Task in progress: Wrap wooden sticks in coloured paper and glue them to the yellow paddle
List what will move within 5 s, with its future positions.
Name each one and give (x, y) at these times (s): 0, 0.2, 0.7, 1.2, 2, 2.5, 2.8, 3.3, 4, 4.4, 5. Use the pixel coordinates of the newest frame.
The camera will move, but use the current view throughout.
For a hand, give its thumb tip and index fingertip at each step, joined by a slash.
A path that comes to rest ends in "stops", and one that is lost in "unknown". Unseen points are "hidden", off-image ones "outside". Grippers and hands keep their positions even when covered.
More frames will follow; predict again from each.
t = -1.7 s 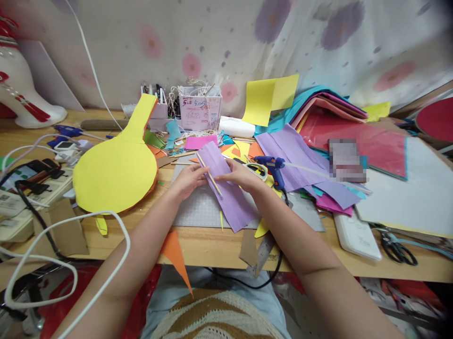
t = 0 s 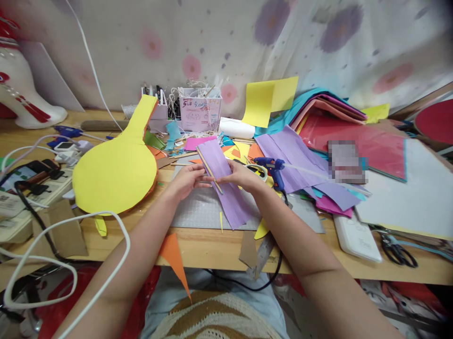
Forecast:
purple paper sheet with wooden stick: (224, 185) (225, 185) (223, 189) (219, 190) (224, 196) stops
blue hot glue gun: (272, 166) (272, 166) (272, 166) (272, 166) (228, 152) (219, 149) (219, 150) (219, 155) (225, 165) (230, 170) (233, 178)
right hand: (216, 181)/(214, 166) (216, 181)/(215, 166) (213, 183)/(213, 168) (270, 184)/(283, 186) (225, 156)/(228, 164) (214, 156)/(219, 164) (214, 156)/(222, 164) (217, 161)/(226, 167) (224, 171)/(231, 176) (227, 177)/(237, 182) (234, 188)/(236, 188)

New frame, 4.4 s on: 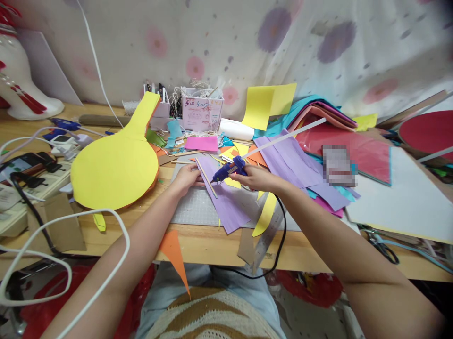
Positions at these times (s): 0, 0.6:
blue hot glue gun: (231, 169) (234, 177)
right hand: (228, 176)/(237, 181) (235, 186)/(236, 186)

